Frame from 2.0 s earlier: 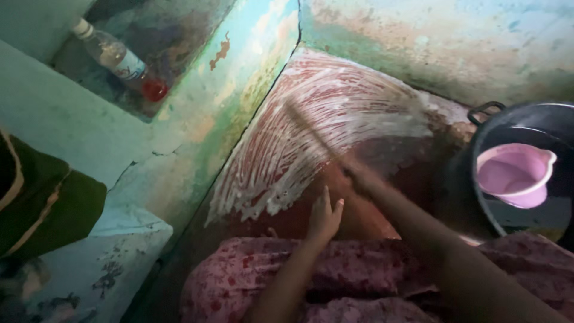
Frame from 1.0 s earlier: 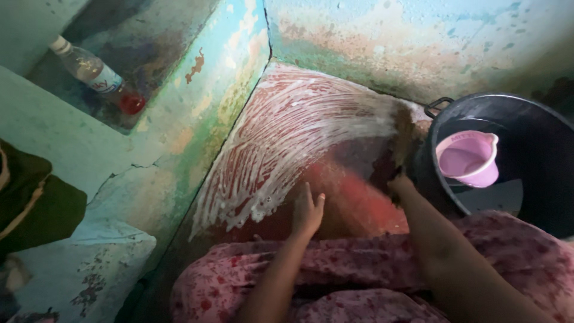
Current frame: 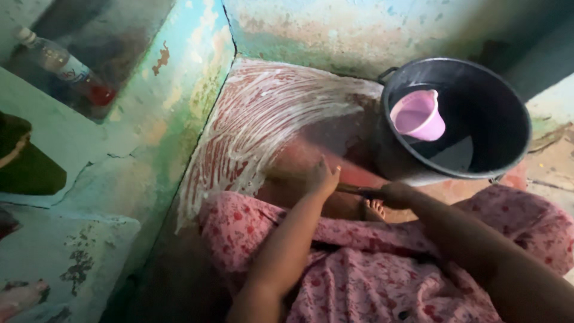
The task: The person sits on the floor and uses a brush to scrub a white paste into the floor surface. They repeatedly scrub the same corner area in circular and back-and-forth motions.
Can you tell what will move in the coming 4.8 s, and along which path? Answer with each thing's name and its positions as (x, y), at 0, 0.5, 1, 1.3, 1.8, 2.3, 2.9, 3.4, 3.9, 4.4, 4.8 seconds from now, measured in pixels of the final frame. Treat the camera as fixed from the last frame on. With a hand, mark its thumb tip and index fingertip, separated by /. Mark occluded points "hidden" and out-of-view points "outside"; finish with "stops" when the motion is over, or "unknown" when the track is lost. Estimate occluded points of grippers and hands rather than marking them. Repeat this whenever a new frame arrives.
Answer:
short stick broom with blue band: (339, 188) (339, 182) (355, 151) (269, 189) (298, 158) (322, 124) (326, 115) (318, 114) (276, 87) (251, 88) (252, 86)
left hand: (339, 167)/(319, 154) (329, 169)/(311, 156) (310, 175)/(290, 164) (303, 175)/(284, 165) (286, 177)/(267, 169) (279, 178)/(262, 172) (278, 177)/(261, 171) (282, 178)/(265, 172) (286, 179)/(271, 174) stops
right hand: (384, 199)/(364, 189) (361, 208)/(356, 199) (356, 181)/(357, 175) (323, 190)/(323, 182) (317, 176)/(320, 167) (323, 156)/(329, 146) (317, 146)/(326, 135) (313, 152)/(315, 139) (257, 118)/(270, 107) (241, 117)/(249, 107) (240, 112)/(248, 101)

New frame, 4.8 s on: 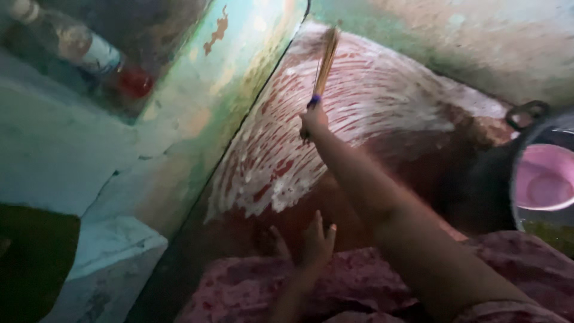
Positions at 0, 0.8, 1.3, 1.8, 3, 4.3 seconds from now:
short stick broom with blue band: (322, 78) (318, 115) (342, 187) (401, 199) (419, 216) (412, 181)
left hand: (334, 224)/(317, 208) (335, 220)/(318, 203) (352, 225)/(332, 204) (359, 243)/(340, 218) (360, 242)/(341, 217) (342, 231)/(322, 210)
right hand: (299, 109)/(311, 95) (341, 161)/(345, 149) (379, 232)/(381, 219) (433, 248)/(435, 238) (431, 269)/(427, 254) (410, 227)/(412, 215)

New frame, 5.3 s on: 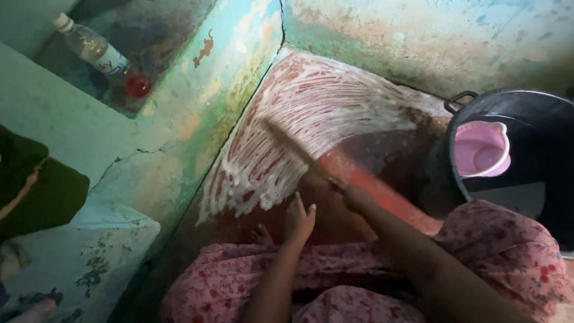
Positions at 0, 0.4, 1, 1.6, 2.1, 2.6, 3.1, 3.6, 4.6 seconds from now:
short stick broom with blue band: (307, 158) (344, 129) (359, 164) (391, 199) (411, 200) (401, 202) (326, 205) (326, 193) (326, 97)
left hand: (313, 207)/(295, 193) (312, 206)/(294, 193) (332, 216)/(324, 198) (360, 228)/(353, 206) (360, 235)/(350, 209) (357, 236)/(346, 210) (348, 223)/(333, 207) (334, 219)/(329, 207) (324, 129)/(317, 127)
right hand: (341, 193)/(341, 182) (345, 171)/(347, 161) (383, 215)/(373, 198) (415, 243)/(409, 226) (435, 244)/(428, 233) (427, 245)/(426, 237) (358, 249)/(362, 259) (347, 226)/(339, 213) (361, 172)/(346, 155)

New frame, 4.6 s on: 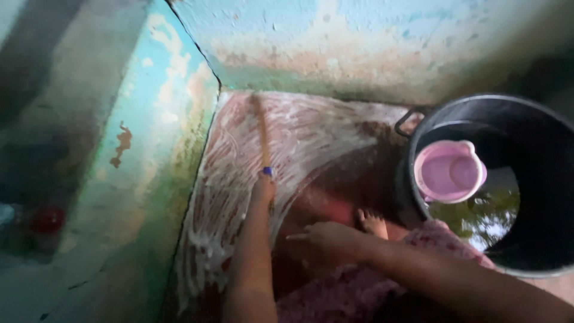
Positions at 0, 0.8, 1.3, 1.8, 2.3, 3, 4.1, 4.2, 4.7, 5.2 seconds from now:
short stick broom with blue band: (265, 145) (236, 143) (296, 178) (257, 183) (219, 212) (251, 227) (266, 163) (293, 167) (263, 182) (274, 225)
left hand: (271, 180)/(265, 177) (224, 180)/(219, 178) (259, 218)/(252, 218) (264, 224)/(258, 229) (245, 255)/(236, 256) (257, 285)/(247, 278) (286, 205)/(279, 206) (298, 208)/(291, 208) (267, 226)/(260, 226) (260, 273)/(251, 268)
right hand: (305, 261)/(286, 242) (298, 276)/(280, 254) (297, 266)/(279, 246) (299, 259)/(285, 244) (302, 261)/(288, 242) (305, 262)/(287, 248) (300, 273)/(287, 258) (303, 270)/(285, 253) (303, 264)/(289, 247) (317, 252)/(299, 231)

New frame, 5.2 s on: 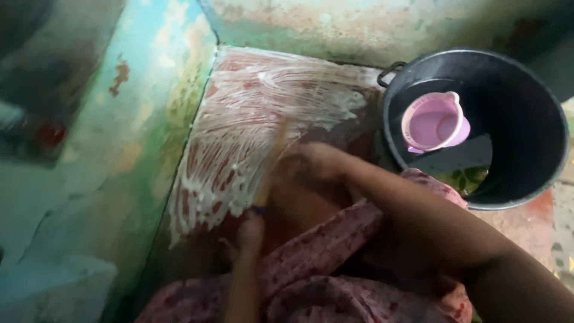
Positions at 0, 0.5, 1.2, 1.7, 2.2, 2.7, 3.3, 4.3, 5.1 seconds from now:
short stick broom with blue band: (269, 174) (284, 199) (231, 212) (245, 218) (242, 214) (238, 217) (263, 211) (212, 234) (196, 228)
left hand: (256, 216)/(248, 213) (257, 229)/(257, 235) (222, 242)/(222, 242) (208, 265)/(204, 260) (211, 263)/(207, 260) (214, 254)/(210, 258) (234, 257)/(229, 258) (189, 283)/(181, 272) (179, 273)/(173, 270)
right hand: (304, 177)/(288, 159) (319, 164)/(312, 145) (308, 165)/(298, 142) (293, 169)/(279, 145) (295, 176)/(280, 150) (298, 175)/(283, 150) (297, 179)/(281, 155) (301, 174)/(288, 150) (299, 169)/(285, 144)

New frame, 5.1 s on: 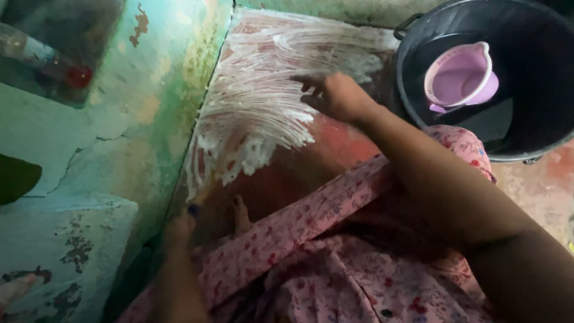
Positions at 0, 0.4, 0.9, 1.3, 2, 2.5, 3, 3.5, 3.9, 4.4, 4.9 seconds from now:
short stick broom with blue band: (212, 178) (264, 168) (275, 151) (243, 128) (294, 124) (265, 99) (263, 92) (248, 73) (300, 91) (321, 111) (271, 129)
left hand: (195, 215)/(189, 212) (230, 199)/(227, 200) (250, 188)/(247, 195) (253, 174)/(247, 179) (280, 161)/(274, 160) (267, 139)/(263, 138) (275, 135)/(268, 137) (273, 111)/(268, 115) (286, 130)/(284, 133) (300, 152)/(295, 154) (267, 166)/(262, 171)
right hand: (306, 102)/(293, 77) (309, 90)/(300, 64) (318, 58)/(308, 43) (283, 150)/(278, 145) (295, 140)/(289, 121) (288, 137)/(283, 120) (285, 134)/(279, 115) (289, 134)/(281, 111) (286, 126)/(284, 107) (292, 134)/(284, 114) (301, 130)/(293, 107)

